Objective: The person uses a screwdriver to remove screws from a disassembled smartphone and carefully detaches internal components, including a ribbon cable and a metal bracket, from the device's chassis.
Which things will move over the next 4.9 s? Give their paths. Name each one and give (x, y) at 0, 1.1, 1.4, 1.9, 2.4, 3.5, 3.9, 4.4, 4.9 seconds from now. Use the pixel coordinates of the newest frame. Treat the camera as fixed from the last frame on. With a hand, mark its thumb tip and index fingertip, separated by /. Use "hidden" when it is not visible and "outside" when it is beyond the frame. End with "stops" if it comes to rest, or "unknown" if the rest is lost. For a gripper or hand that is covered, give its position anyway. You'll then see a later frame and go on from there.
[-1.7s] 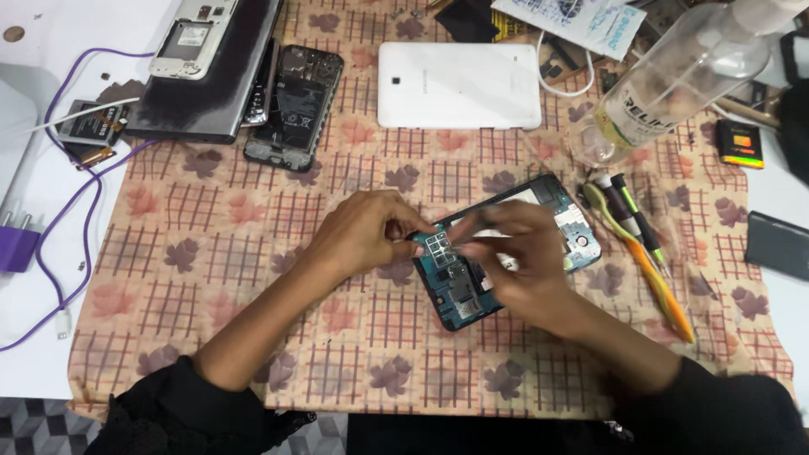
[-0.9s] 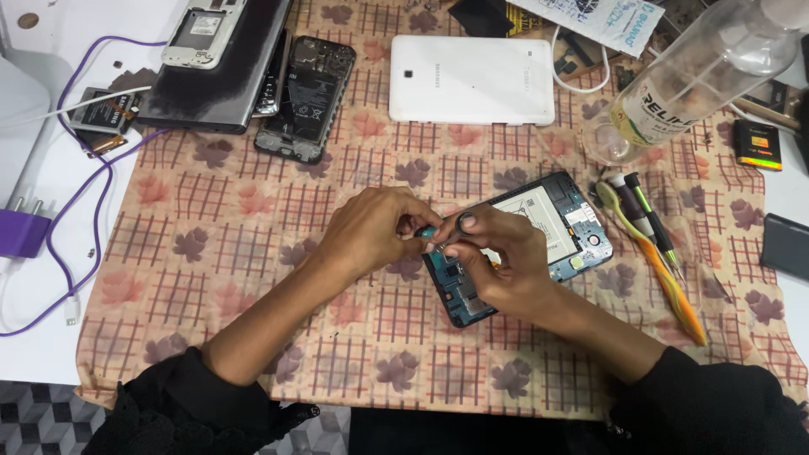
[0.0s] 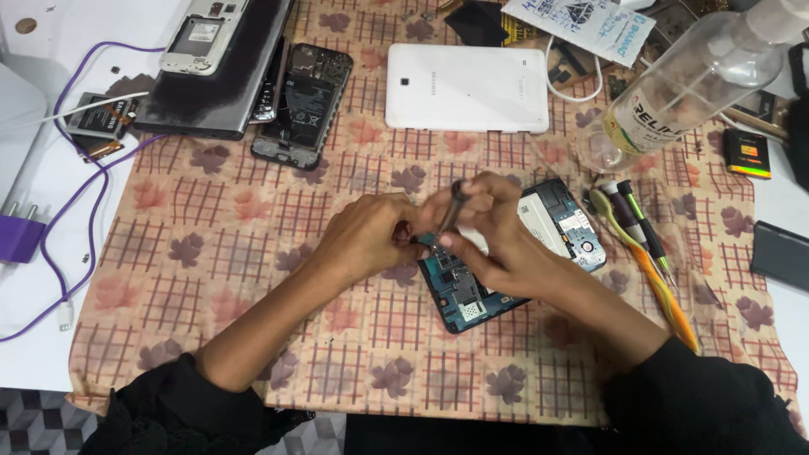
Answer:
silver precision screwdriver: (450, 212) (446, 235) (451, 235) (441, 233) (431, 241) (436, 226) (436, 238) (445, 235) (446, 234)
left hand: (413, 263)/(416, 242) (417, 263)/(413, 243) (420, 259)/(430, 235) (423, 262)/(432, 238) (421, 261)/(424, 237) (416, 264)/(418, 248) (418, 262)/(425, 238) stops
right hand: (443, 243)/(458, 193) (448, 252)/(453, 217) (445, 252)/(462, 223) (434, 256)/(452, 212) (424, 268)/(433, 231) (443, 244)/(452, 209) (427, 266)/(446, 217) (443, 257)/(452, 223) (446, 252)/(455, 220)

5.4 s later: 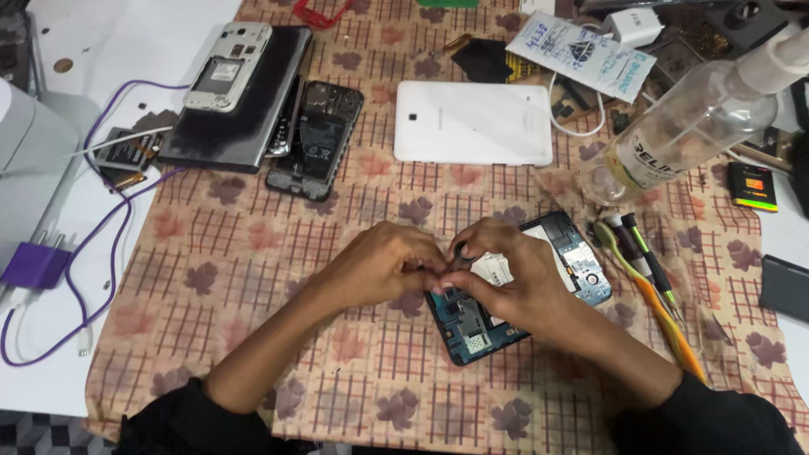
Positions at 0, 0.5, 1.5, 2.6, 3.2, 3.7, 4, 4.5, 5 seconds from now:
silver precision screwdriver: (459, 259) (460, 256) (439, 267) (452, 253) (448, 259) (458, 267) (450, 263) (541, 251) (636, 257)
left hand: (440, 291)/(439, 280) (424, 276)/(423, 262) (429, 279)/(421, 271) (430, 281)/(417, 267) (416, 280)/(416, 271) (424, 282)/(419, 270) stops
right hand: (444, 283)/(471, 243) (446, 281)/(466, 237) (433, 282)/(442, 249) (451, 276)/(459, 228) (450, 277)/(457, 246) (455, 276)/(453, 242) (445, 287)/(454, 242) (519, 271)/(550, 224) (666, 242)/(663, 213)

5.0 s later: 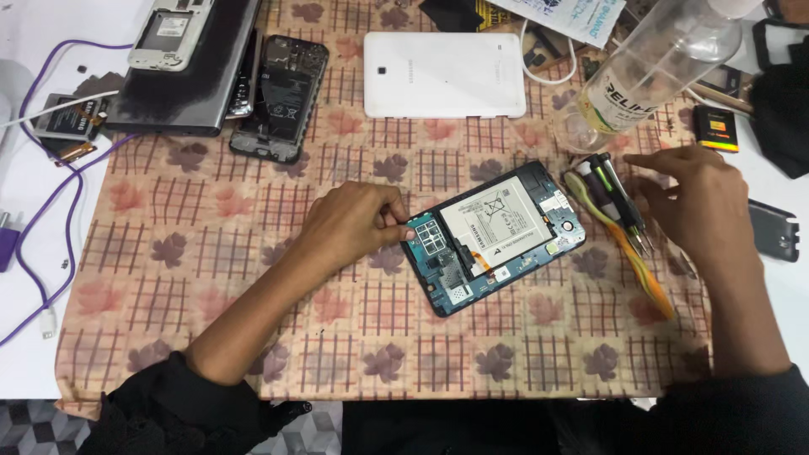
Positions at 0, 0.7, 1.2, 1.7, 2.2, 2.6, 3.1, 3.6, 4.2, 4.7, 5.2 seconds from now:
green and black screwdriver: (614, 198) (607, 188) (438, 184) (420, 214) (416, 212) (410, 207) (409, 208) (407, 204) (402, 195) (408, 195) (405, 201)
right hand: (632, 189)/(629, 161) (621, 179)/(626, 170) (460, 195)/(487, 155) (435, 232)/(448, 202) (436, 230)/(449, 202) (433, 236)/(444, 198) (427, 244)/(431, 202) (422, 245)/(428, 198) (438, 221)/(444, 190) (427, 232)/(439, 187) (430, 239)/(438, 199)

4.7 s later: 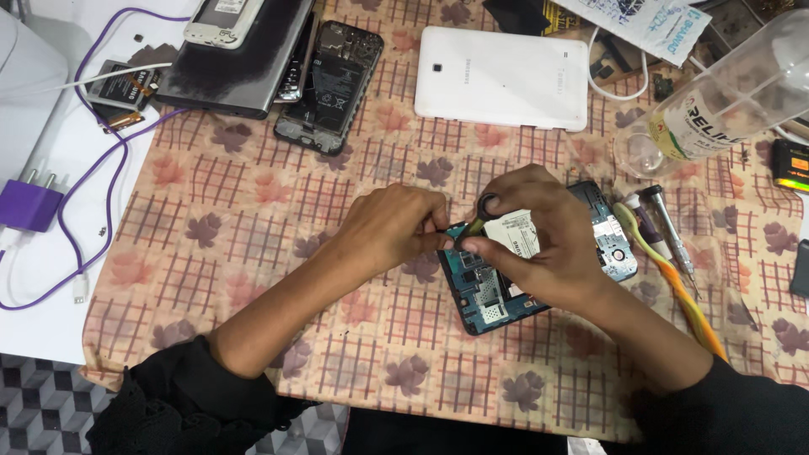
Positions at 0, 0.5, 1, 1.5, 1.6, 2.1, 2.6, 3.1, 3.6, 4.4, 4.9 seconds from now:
green and black screwdriver: (478, 220) (476, 226) (464, 242) (471, 227) (471, 228) (468, 230) (477, 226) (521, 196) (518, 186) (508, 192) (528, 199)
left hand: (446, 248)/(434, 237) (439, 248)/(433, 237) (441, 244)/(431, 235) (437, 256)/(431, 237) (444, 256)/(433, 238) (443, 254)/(434, 236) (440, 253)/(435, 235) (419, 254)/(459, 220) (437, 242)/(457, 237) (444, 246)/(460, 237) (443, 250)/(450, 237)
right hand: (469, 246)/(492, 202) (472, 254)/(489, 215) (455, 274)/(463, 242) (469, 254)/(486, 216) (461, 248)/(477, 208) (463, 253)/(478, 214) (474, 245)/(485, 207) (508, 209)/(551, 163) (502, 204)/(540, 160) (496, 209)/(530, 165) (508, 215)/(561, 168)

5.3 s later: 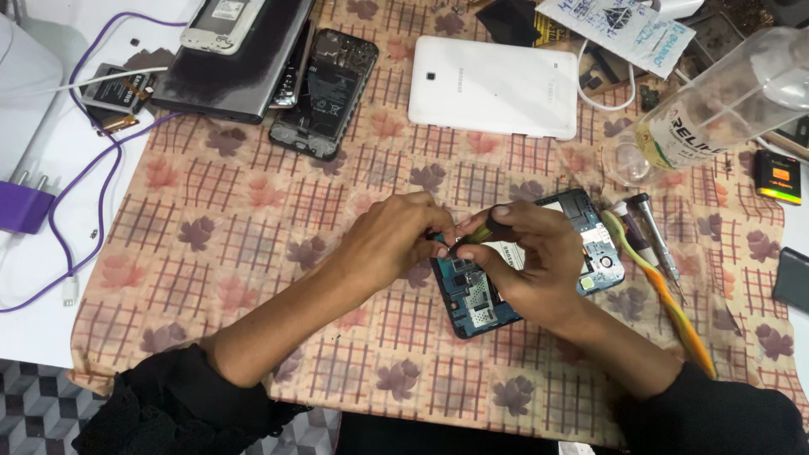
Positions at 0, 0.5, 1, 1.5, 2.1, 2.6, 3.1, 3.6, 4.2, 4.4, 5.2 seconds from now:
green and black screwdriver: (483, 230) (480, 231) (462, 234) (454, 235) (458, 231) (473, 234) (466, 234) (469, 235) (465, 236) (469, 237) (519, 185)
right hand: (468, 251)/(499, 211) (467, 252)/(496, 211) (460, 260)/(477, 223) (454, 272)/(467, 224) (456, 254)/(463, 217) (470, 256)/(487, 216) (468, 262)/(483, 218) (455, 258)/(479, 218) (469, 255)/(483, 224) (470, 266)/(480, 226) (503, 210)/(542, 156)

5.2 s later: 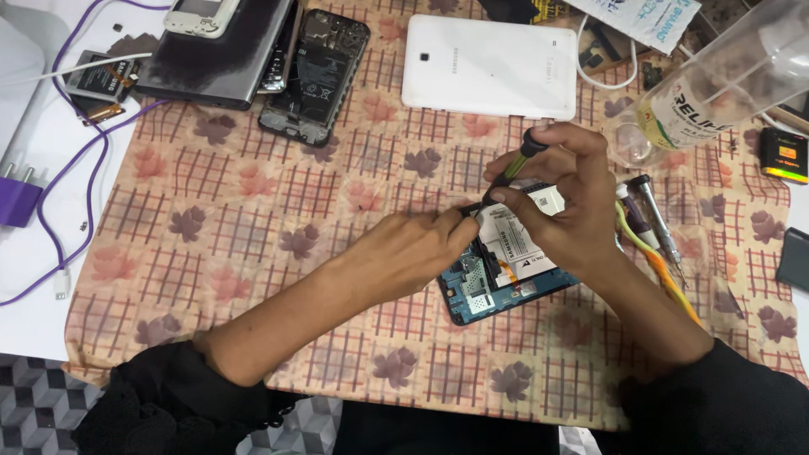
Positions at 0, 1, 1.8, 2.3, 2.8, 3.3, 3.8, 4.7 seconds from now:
green and black screwdriver: (513, 167) (499, 174) (512, 172) (480, 208) (471, 217) (421, 218) (455, 193) (455, 213)
left hand: (429, 238)/(448, 227) (422, 225)/(437, 219) (435, 234)/(426, 218) (437, 234)/(426, 211) (433, 230)/(427, 209) (422, 222)/(432, 199) (434, 233)/(422, 213) (431, 231)/(423, 213)
right hand: (498, 193)/(536, 136) (486, 190)/(520, 145) (498, 191)/(539, 140) (467, 232)/(501, 184) (463, 237)/(488, 199) (417, 245)/(418, 203) (449, 225)/(466, 175) (462, 236)/(473, 200)

